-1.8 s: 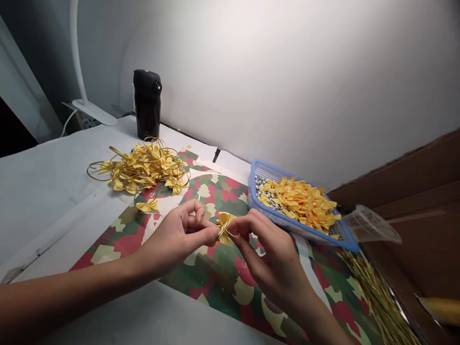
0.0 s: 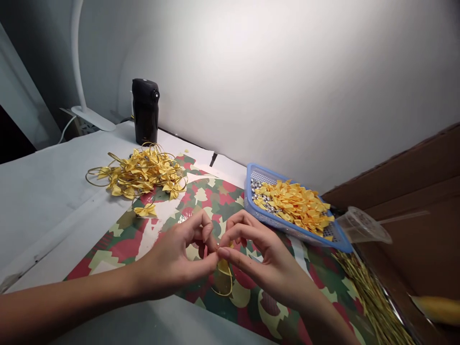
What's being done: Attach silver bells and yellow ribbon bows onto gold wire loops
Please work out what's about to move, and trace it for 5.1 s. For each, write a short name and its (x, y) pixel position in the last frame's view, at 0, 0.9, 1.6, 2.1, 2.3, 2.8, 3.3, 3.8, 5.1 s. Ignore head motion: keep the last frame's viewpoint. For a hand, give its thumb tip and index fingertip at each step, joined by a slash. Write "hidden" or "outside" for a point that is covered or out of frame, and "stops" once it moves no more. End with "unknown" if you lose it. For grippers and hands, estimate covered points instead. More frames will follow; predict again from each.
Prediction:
yellow bow with silver bell and gold wire loop: (222, 257) (226, 260) (228, 259) (227, 259) (227, 258) (232, 260) (231, 257) (228, 259) (230, 263)
left hand: (218, 256)/(202, 249) (219, 266)/(206, 250) (224, 261)/(222, 257) (227, 257)/(227, 255) (228, 261)/(226, 257) (226, 263)/(229, 261) (227, 255)/(227, 256) (226, 260)/(216, 254) (226, 263)/(216, 257)
right hand: (219, 247)/(222, 256) (243, 222)/(244, 236) (253, 232)/(254, 246) (255, 280)/(254, 280) (254, 262)/(258, 270) (268, 226)/(268, 242) (256, 236)/(255, 247) (260, 233)/(260, 246) (260, 232)/(260, 247)

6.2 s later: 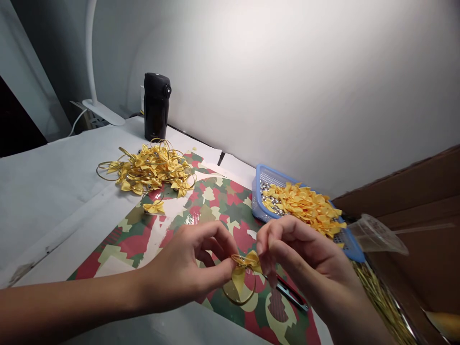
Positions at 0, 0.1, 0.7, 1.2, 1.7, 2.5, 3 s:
yellow bow with silver bell and gold wire loop: (244, 265) (243, 264) (239, 259) (240, 261) (239, 256) (225, 260) (232, 252)
left hand: (235, 264)/(232, 264) (238, 264)/(232, 262) (231, 254)/(233, 256) (237, 256)/(233, 256) (234, 252)/(234, 253) (216, 257)/(224, 264) (223, 253)/(224, 261)
right hand: (271, 236)/(269, 251) (273, 236)/(269, 251) (281, 235)/(279, 252) (273, 237)/(270, 251) (276, 235)/(274, 241) (230, 262)/(228, 266) (240, 253)/(235, 256)

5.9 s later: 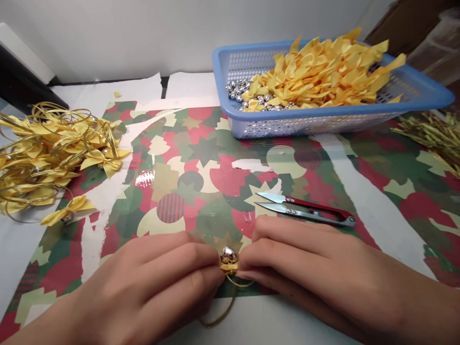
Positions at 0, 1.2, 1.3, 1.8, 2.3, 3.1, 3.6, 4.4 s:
yellow bow with silver bell and gold wire loop: (229, 267) (225, 265) (228, 266) (232, 278) (222, 270) (231, 270) (215, 334) (229, 339)
left hand: (201, 279)/(231, 275) (202, 274)/(222, 271) (198, 282)/(225, 273) (213, 261)/(216, 276) (187, 257)/(204, 268) (207, 271)/(205, 280) (191, 326)/(198, 342) outside
right hand: (250, 261)/(241, 280) (245, 247)/(240, 264) (244, 243)/(239, 260) (248, 262)/(246, 280) (242, 249)/(237, 260) (267, 219)/(268, 241) unknown

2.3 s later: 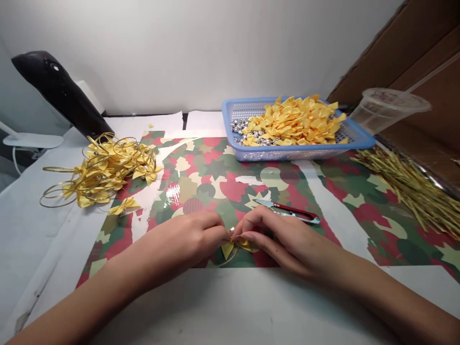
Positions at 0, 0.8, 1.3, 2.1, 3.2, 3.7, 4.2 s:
yellow bow with silver bell and gold wire loop: (234, 244) (240, 241) (232, 266) (239, 277) (242, 268) (239, 264) (238, 261)
left hand: (210, 236)/(220, 248) (225, 239)/(222, 249) (217, 268)/(221, 279) (227, 282)/(236, 287) (233, 273)/(238, 282) (228, 265)/(232, 270) (226, 264)/(229, 267)
right hand: (247, 229)/(243, 237) (258, 200)/(259, 213) (262, 272)/(245, 288) (257, 282)/(249, 297) (261, 272)/(246, 280) (260, 269)/(251, 283) (266, 272)/(252, 287)

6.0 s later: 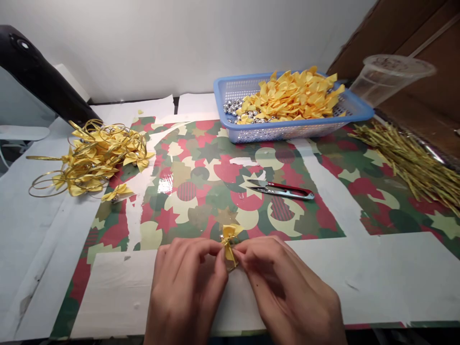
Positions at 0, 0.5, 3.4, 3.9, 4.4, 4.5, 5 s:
yellow bow with silver bell and gold wire loop: (229, 243) (233, 252) (232, 271) (231, 263) (229, 270) (230, 268) (227, 255)
left hand: (215, 255)/(219, 255) (211, 264)/(222, 263) (210, 303)/(225, 283) (213, 270)/(222, 271) (216, 269)/(226, 280) (217, 266)/(226, 275) (209, 263)/(225, 266)
right hand: (251, 258)/(242, 270) (249, 269)/(261, 310) unknown

